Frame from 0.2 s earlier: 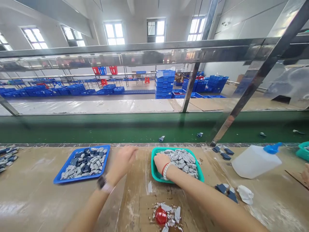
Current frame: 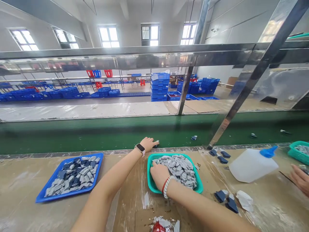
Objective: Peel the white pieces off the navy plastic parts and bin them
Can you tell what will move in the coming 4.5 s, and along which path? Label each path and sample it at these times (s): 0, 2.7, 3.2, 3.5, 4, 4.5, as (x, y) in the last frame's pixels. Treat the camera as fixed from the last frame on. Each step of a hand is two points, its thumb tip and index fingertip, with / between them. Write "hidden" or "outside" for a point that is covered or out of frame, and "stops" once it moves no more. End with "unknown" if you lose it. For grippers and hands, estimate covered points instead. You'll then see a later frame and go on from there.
navy plastic part: hidden (167, 140) (160, 138) (141, 158) outside outside
small white plastic piece: hidden hidden hidden (184, 172) outside outside
left hand: (158, 138)/(156, 134) (139, 153)/(138, 151) (165, 137)/(164, 133) (143, 160)/(140, 157) outside outside
right hand: (144, 166)/(150, 177) (167, 165)/(166, 169) (165, 165)/(164, 167) (188, 172)/(180, 178) outside outside

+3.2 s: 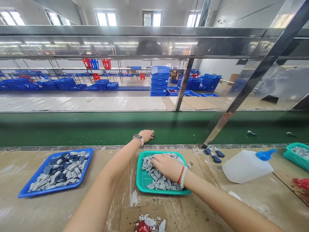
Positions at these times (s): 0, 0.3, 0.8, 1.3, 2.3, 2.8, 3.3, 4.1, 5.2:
navy plastic part: (152, 136) (128, 158) outside outside outside hidden hidden hidden hidden
small white plastic piece: hidden (173, 173) outside outside outside hidden hidden hidden hidden
navy plastic part: hidden hidden (198, 164) (198, 164) (198, 164) (198, 164) (198, 164) (161, 138) outside
small white plastic piece: hidden hidden hidden hidden hidden hidden (148, 192) (183, 225) outside
left hand: (158, 135)/(157, 130) (130, 159)/(129, 155) outside outside outside unknown
right hand: (156, 164)/(154, 166) (176, 174)/(169, 179) outside outside outside (145, 175)/(147, 179) (154, 192)/(150, 193) (187, 231)/(183, 225) outside

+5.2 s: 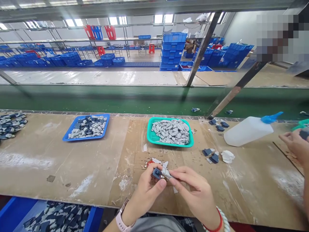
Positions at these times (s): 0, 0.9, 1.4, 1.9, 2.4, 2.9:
navy plastic part: (195, 110) (195, 110) (195, 110) (195, 110) (166, 99) (170, 93)
small white plastic piece: hidden hidden hidden (154, 118) (176, 142) (171, 168)
right hand: (172, 179)/(167, 174) (163, 132)/(160, 133) (151, 126)/(152, 129) (156, 117)/(154, 118) (180, 143)/(175, 139) (176, 171)/(170, 168)

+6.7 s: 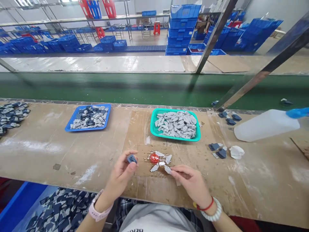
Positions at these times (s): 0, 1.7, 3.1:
navy plastic part: (215, 103) (215, 103) (110, 180)
right hand: (171, 171)/(168, 171) (160, 122)/(163, 125) (169, 177)/(166, 176)

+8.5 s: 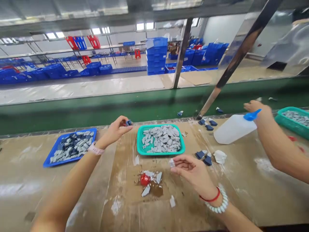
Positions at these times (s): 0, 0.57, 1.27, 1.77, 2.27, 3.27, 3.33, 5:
navy plastic part: (129, 122) (109, 220) (153, 196) hidden hidden hidden hidden hidden
small white plastic piece: (172, 163) (158, 197) (158, 196) hidden hidden hidden hidden hidden
navy plastic part: (180, 113) (180, 113) (180, 113) (180, 113) (180, 113) (117, 154) (108, 178) hidden
left hand: (134, 126)/(132, 124) (117, 214)/(119, 214) (161, 196)/(164, 191) unknown
right hand: (170, 170)/(170, 162) (163, 200)/(161, 201) (167, 205)/(157, 203) (156, 153)/(152, 154) (145, 147)/(144, 147) (165, 188)/(162, 189) (163, 191)/(160, 192) (145, 146)/(150, 146)

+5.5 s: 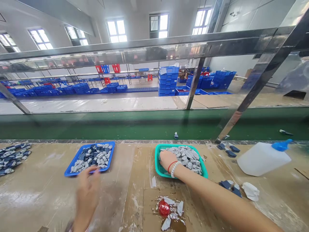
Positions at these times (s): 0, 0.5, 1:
navy plastic part: (176, 135) (160, 136) (145, 137)
left hand: (114, 154)/(112, 155) (173, 138)/(172, 136) (146, 138)/(145, 138)
right hand: (157, 152)/(159, 155) (158, 149)/(163, 156) (179, 190)/(180, 185)

